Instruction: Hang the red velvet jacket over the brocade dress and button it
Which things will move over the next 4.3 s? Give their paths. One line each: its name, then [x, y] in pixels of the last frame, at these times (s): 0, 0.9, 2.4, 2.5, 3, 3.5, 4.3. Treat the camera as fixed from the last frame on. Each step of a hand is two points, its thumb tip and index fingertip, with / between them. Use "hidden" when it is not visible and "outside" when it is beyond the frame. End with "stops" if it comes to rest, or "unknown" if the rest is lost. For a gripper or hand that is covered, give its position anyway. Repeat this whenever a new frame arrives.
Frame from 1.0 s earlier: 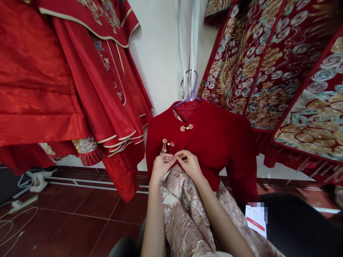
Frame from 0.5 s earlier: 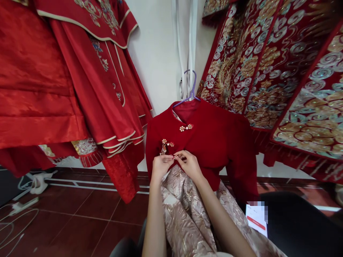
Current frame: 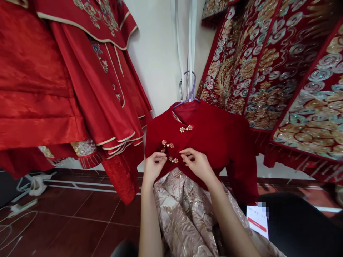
left hand: [167, 158]/[166, 156] [174, 163]/[174, 161] [175, 163]/[174, 162] [174, 161]/[173, 159] [168, 145]/[168, 144] [167, 144]/[169, 143] [189, 130]/[187, 128]
right hand: [183, 155]/[180, 153] [180, 162]/[176, 160] [177, 163]/[176, 160] [177, 163]/[177, 160] [182, 171]/[180, 168] [182, 171]/[180, 168] [193, 181]/[189, 176]

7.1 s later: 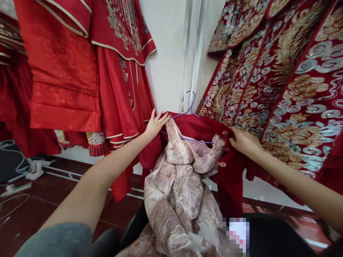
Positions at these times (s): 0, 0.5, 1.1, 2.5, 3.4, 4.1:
red velvet jacket: [209, 134] [206, 132] [206, 135] [155, 149] [153, 154] [153, 154]
pale pink brocade dress: [182, 196] [182, 196] [182, 196] [185, 190] [184, 194] [183, 196]
left hand: [162, 123]/[172, 116] [155, 120]/[169, 116] [157, 128]/[167, 118] [149, 132]/[153, 125] [167, 123]/[164, 120] [153, 136]/[150, 137]
right hand: [232, 137]/[229, 130] [240, 124]/[233, 120] [233, 132]/[232, 126] [225, 130]/[227, 131] [228, 134]/[230, 134] [237, 142]/[241, 143]

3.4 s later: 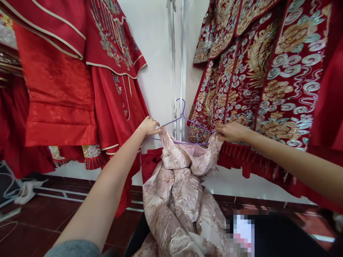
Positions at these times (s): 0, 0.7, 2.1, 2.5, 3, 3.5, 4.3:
pale pink brocade dress: [181, 196] [181, 201] [183, 211] [182, 200] [182, 201] stops
left hand: [161, 129]/[159, 127] [149, 143]/[147, 144] [170, 153]/[170, 153] [176, 156]/[176, 158] [175, 155]/[176, 156] [142, 146]/[143, 146] [139, 142]/[141, 142]
right hand: [219, 135]/[221, 135] [228, 142]/[231, 143] [232, 142]/[236, 142] [206, 123]/[208, 123] [201, 126]/[200, 125] [204, 124]/[203, 125] [204, 124]/[204, 126]

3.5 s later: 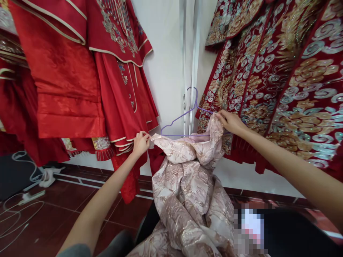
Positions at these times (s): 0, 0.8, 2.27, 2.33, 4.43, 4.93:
red velvet jacket: [157, 157] [157, 157] [157, 157] [157, 157] [157, 149] [238, 168]
pale pink brocade dress: [189, 193] [188, 194] [206, 188] [206, 189] [196, 187] [196, 187]
left hand: [150, 138]/[151, 139] [147, 135]/[148, 134] [166, 124]/[167, 124] [168, 124]/[168, 124] [160, 130]/[160, 130] [159, 141]/[157, 139]
right hand: [217, 116]/[215, 117] [216, 116]/[216, 118] [220, 124]/[224, 130] [220, 125]/[224, 130] unknown

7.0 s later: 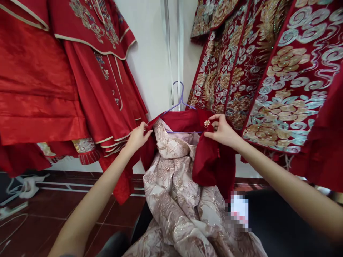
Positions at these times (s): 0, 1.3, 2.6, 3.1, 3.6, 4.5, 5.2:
red velvet jacket: [206, 150] [197, 153] [194, 151] [194, 152] [191, 139] [190, 143] [190, 143]
left hand: [153, 132]/[150, 129] [176, 135]/[173, 129] [177, 129]/[176, 130] [178, 129]/[179, 129] [168, 132]/[177, 133] [160, 141]/[158, 140] [160, 144]/[159, 139]
right hand: [204, 134]/[210, 121] [182, 129]/[179, 127] [179, 127]/[178, 124] [180, 127]/[178, 121] [186, 153]/[184, 144] [162, 146]/[163, 142] [165, 142]/[164, 140]

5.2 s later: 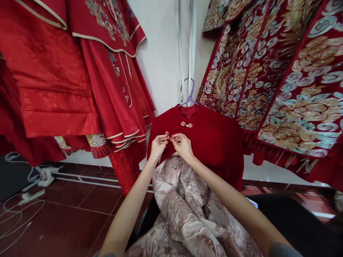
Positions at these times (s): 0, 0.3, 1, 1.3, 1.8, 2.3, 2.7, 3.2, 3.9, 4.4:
red velvet jacket: [199, 141] [199, 141] [198, 141] [198, 143] [197, 143] stops
left hand: [168, 142]/[167, 137] [170, 140]/[169, 136] [170, 139]/[170, 138] [165, 142]/[167, 140] [167, 158]/[162, 153] [167, 157]/[163, 153] [165, 155]/[163, 152] [167, 156]/[165, 152] [167, 156]/[167, 153] [165, 158]/[166, 155]
right hand: [173, 140]/[172, 137] [173, 139]/[172, 136] [173, 137]/[172, 135] [178, 140]/[176, 140] [186, 160]/[183, 159] [177, 166]/[178, 164] [167, 151]/[168, 151] [168, 154]/[167, 153] [170, 153]/[169, 152] [175, 158]/[174, 154]

